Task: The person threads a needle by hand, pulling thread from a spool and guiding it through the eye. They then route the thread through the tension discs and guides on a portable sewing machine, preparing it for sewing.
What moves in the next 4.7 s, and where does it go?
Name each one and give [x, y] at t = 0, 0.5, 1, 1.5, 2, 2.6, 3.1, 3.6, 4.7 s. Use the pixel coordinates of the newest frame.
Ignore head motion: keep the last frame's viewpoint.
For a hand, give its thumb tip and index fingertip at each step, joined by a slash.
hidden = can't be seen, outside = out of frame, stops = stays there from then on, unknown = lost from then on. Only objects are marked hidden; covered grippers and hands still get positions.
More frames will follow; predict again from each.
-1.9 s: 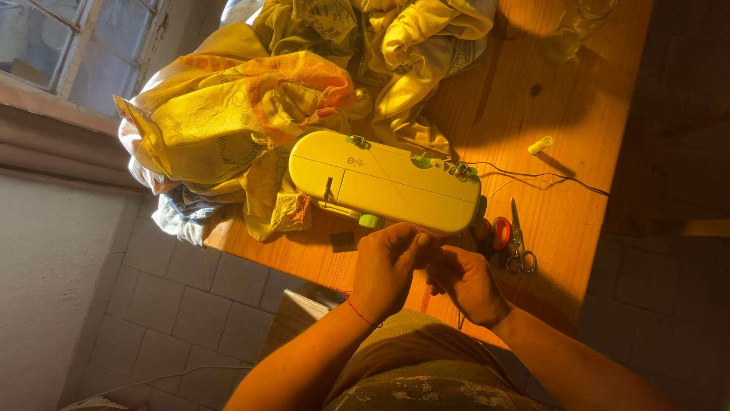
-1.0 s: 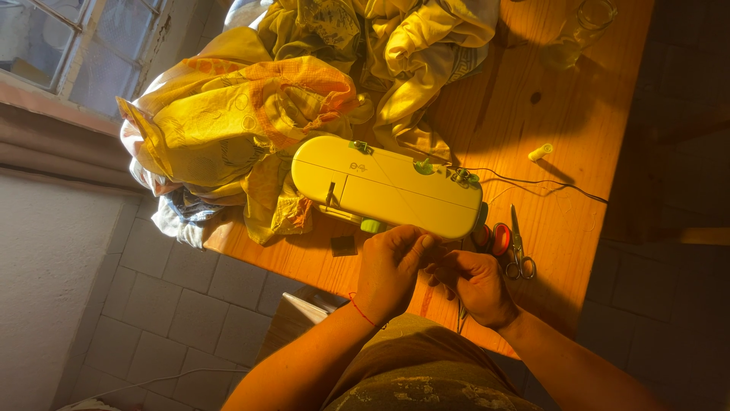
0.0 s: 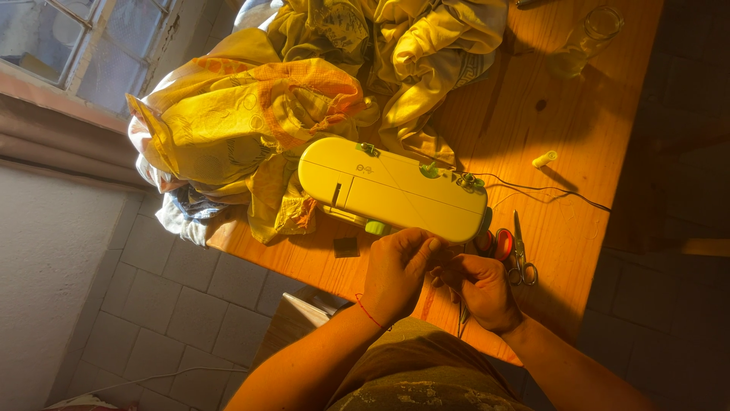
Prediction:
right hand: [440, 271]/[436, 285] [441, 272]/[439, 288] [441, 270]/[439, 286] [443, 268]/[440, 283] [443, 268]/[441, 286] [445, 269]/[442, 288] [444, 269]/[443, 289] [445, 268]/[446, 291] [456, 265]/[448, 273]

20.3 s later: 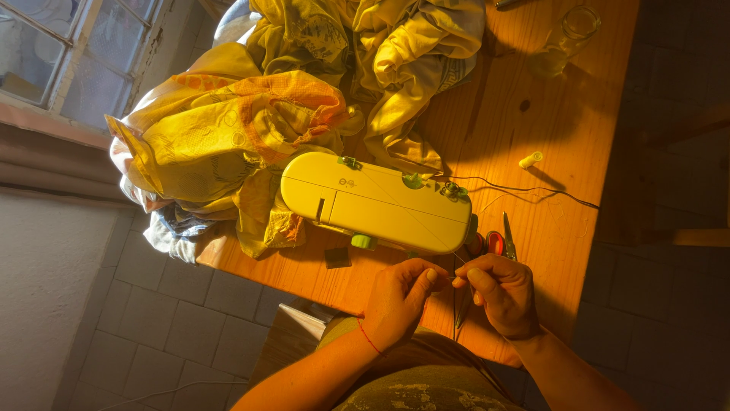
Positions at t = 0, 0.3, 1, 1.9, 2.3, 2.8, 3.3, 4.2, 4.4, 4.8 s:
white sewing thread: [446, 248] [446, 248] [446, 247] [448, 247] [447, 247] [449, 247] [459, 254] stops
left hand: [436, 270]/[448, 277] [434, 269]/[447, 278] [436, 269]/[447, 276] [437, 270]/[449, 278] [436, 271]/[449, 278] [436, 270]/[447, 277] [413, 266]/[403, 270] [408, 239]/[392, 225] [413, 234]/[388, 218] [411, 239]/[392, 215]

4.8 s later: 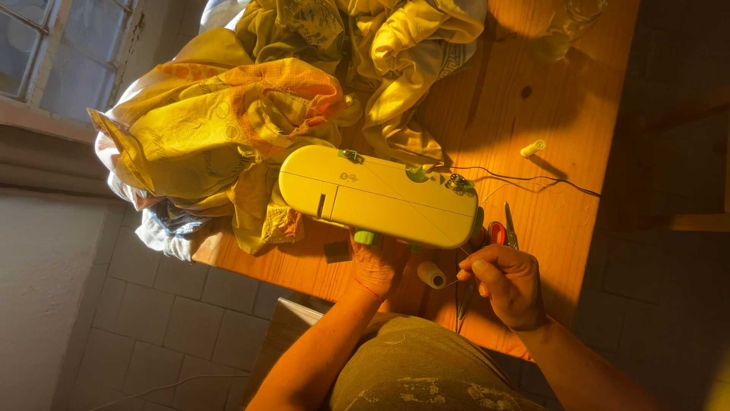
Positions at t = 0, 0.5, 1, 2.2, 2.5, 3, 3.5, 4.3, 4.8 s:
left hand: [412, 233]/[393, 209] [395, 284]/[398, 292] [413, 160]/[407, 162] [403, 173]/[407, 160] [376, 232]/[390, 235] [396, 269]/[396, 260] [400, 257]/[403, 244] [401, 267]/[405, 246] [391, 267]/[393, 236]
right hand: [475, 262]/[464, 273] [478, 263]/[464, 268] [481, 263]/[468, 273] [481, 268]/[471, 279] [480, 269]/[470, 280] [478, 275]/[470, 287] [476, 272]/[467, 284] stops

